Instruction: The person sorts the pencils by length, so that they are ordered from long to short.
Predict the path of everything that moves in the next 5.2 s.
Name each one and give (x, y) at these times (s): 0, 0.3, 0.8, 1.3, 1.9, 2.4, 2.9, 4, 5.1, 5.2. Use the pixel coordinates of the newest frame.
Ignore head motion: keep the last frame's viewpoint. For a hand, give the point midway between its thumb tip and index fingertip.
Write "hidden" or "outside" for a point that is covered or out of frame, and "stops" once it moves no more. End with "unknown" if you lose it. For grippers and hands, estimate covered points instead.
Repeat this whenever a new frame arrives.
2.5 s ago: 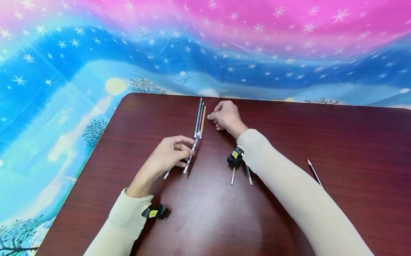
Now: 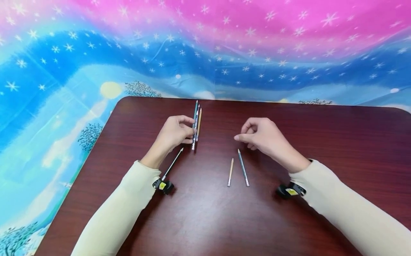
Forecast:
dark blue pencil: (195, 132) (202, 127) (206, 126) (208, 127) (203, 126) stops
left hand: (198, 127) (204, 123) (209, 122) (210, 124) (205, 123) (204, 123) (205, 123) (204, 123) (202, 125) (200, 128)
right hand: (241, 138) (259, 150) (274, 160) (277, 164) stops

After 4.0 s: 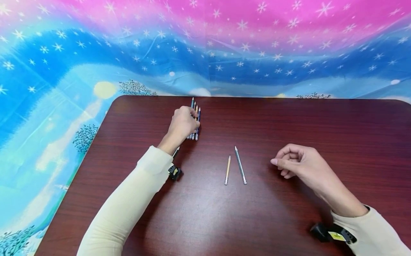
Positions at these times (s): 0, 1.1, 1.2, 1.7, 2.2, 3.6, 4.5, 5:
black pencil: (176, 153) (176, 153) (176, 153) (176, 153) (176, 153) (163, 170) (166, 172) (169, 167)
left hand: (200, 121) (197, 124) (196, 126) (188, 142) (179, 155) (179, 163) (179, 164) (181, 160)

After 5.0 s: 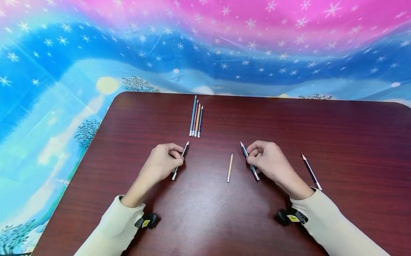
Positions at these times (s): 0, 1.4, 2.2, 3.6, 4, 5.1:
black pencil: (180, 161) (209, 123) (209, 124) (205, 123) stops
left hand: (183, 157) (211, 119) (212, 119) (208, 118) stops

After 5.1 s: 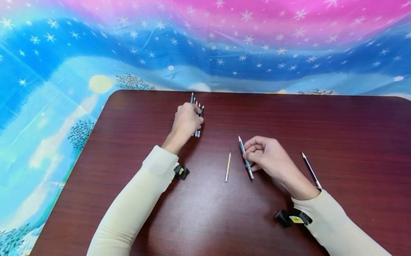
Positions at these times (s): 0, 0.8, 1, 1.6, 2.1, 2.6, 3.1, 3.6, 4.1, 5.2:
short teal pencil: (245, 157) (221, 130) (217, 126) (209, 123) (207, 122) stops
right hand: (246, 153) (222, 126) (218, 122) (212, 118) stops

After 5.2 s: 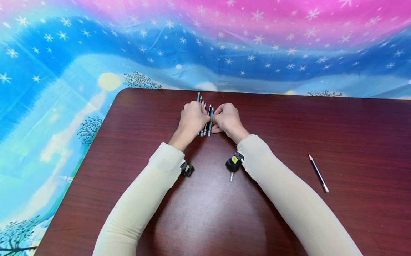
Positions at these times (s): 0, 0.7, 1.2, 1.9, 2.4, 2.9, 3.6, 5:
left hand: (209, 116) (209, 119) (209, 119) (209, 120) (208, 119) (208, 118) (208, 118) (205, 134)
right hand: (215, 118) (216, 118) (216, 118) (216, 119) (216, 118) (214, 118) (214, 118) (255, 128)

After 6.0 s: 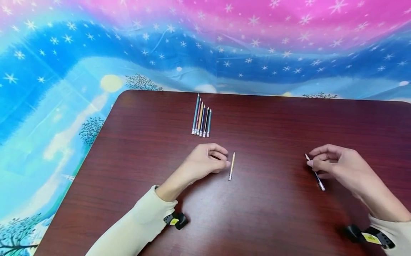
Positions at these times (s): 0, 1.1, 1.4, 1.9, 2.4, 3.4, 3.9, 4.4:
short yellow pencil: (232, 166) (239, 165) (240, 167) (240, 168) (227, 156) (195, 137) stops
short dark purple pencil: (315, 172) (315, 172) (314, 172) (314, 172) (298, 163) (236, 132) (220, 124) (214, 123)
left hand: (231, 161) (245, 166) (246, 169) (242, 169) (229, 156) (199, 133) (197, 132) (196, 131)
right hand: (311, 159) (312, 166) (311, 167) (312, 167) (298, 157) (237, 128) (222, 119) (216, 118)

